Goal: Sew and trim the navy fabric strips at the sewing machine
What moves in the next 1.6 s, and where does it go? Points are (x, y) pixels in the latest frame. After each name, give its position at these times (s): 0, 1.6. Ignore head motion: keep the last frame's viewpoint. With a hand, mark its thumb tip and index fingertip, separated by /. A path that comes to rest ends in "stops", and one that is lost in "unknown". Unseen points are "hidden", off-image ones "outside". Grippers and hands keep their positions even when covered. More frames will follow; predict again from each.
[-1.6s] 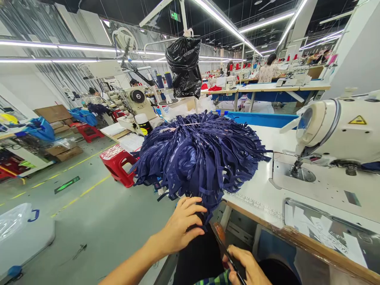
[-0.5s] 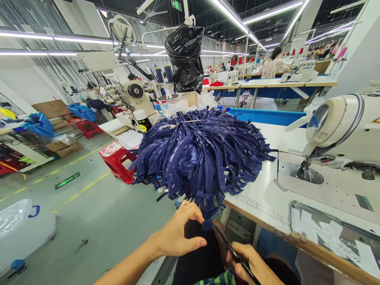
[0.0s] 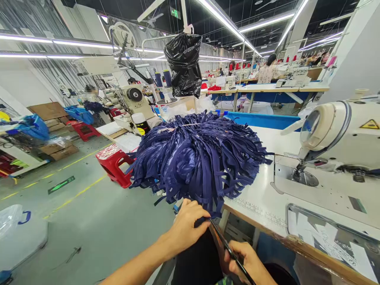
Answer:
black scissors: (229, 249) (225, 220)
left hand: (207, 223)/(210, 221) (211, 190)/(215, 196)
right hand: (229, 267)/(228, 268) (230, 235)/(219, 236)

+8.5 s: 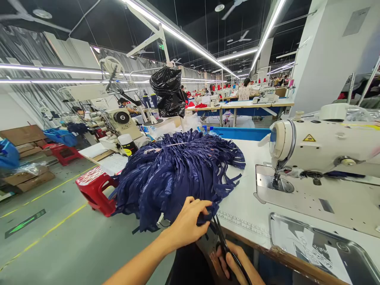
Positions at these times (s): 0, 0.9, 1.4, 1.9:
bundle of navy fabric strips: (177, 173) (175, 173) (169, 175) (171, 182)
black scissors: hidden (224, 247) (212, 263) (197, 283)
left hand: (205, 223)/(211, 211) (205, 219)/(204, 222) (151, 219)/(147, 225) (168, 257)/(169, 264)

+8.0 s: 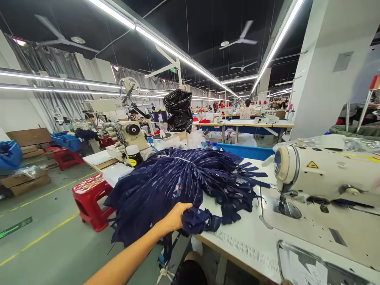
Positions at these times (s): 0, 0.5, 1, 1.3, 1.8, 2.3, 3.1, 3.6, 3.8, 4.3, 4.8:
bundle of navy fabric strips: (178, 186) (176, 192) (180, 196) (177, 194) (178, 191) (183, 192) (185, 189) stops
left hand: (193, 218)/(188, 218) (187, 253)/(197, 247) outside outside (166, 275)/(166, 271) (180, 270)/(178, 275) (185, 260)/(192, 250) (193, 262)/(193, 266) (193, 266)/(194, 270) (194, 269)/(203, 250) (197, 258)/(210, 242)

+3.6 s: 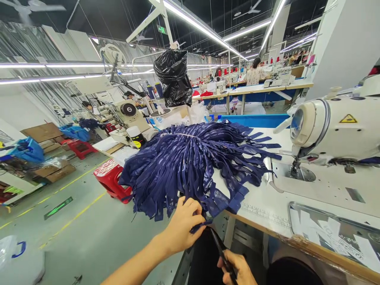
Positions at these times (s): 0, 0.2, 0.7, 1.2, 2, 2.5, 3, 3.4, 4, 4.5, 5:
black scissors: (221, 252) (222, 240) (226, 240) (230, 240) (237, 241) (228, 253) (219, 267) (226, 264) (229, 254) (231, 245) (232, 238)
left hand: (203, 224)/(203, 227) (203, 227)/(205, 230) (205, 229)/(212, 215) (207, 220)/(218, 207) (222, 231)/(223, 227) (211, 227)/(212, 234) (197, 251)/(201, 255) (198, 243)/(200, 247) (202, 245)/(207, 231) (212, 220)/(214, 222) (211, 213)/(210, 214)
right hand: (224, 275)/(219, 269) (228, 262)/(218, 257) (232, 258)/(222, 255) (226, 255)/(236, 253) (242, 262)/(233, 261) unknown

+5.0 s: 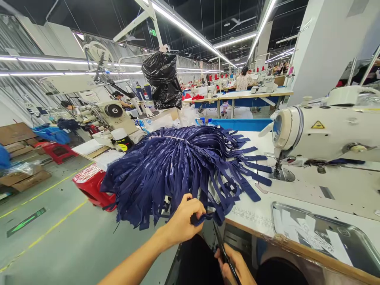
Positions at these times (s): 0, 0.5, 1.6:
left hand: (199, 220)/(197, 221) (204, 220)/(201, 221) (217, 223)/(222, 217)

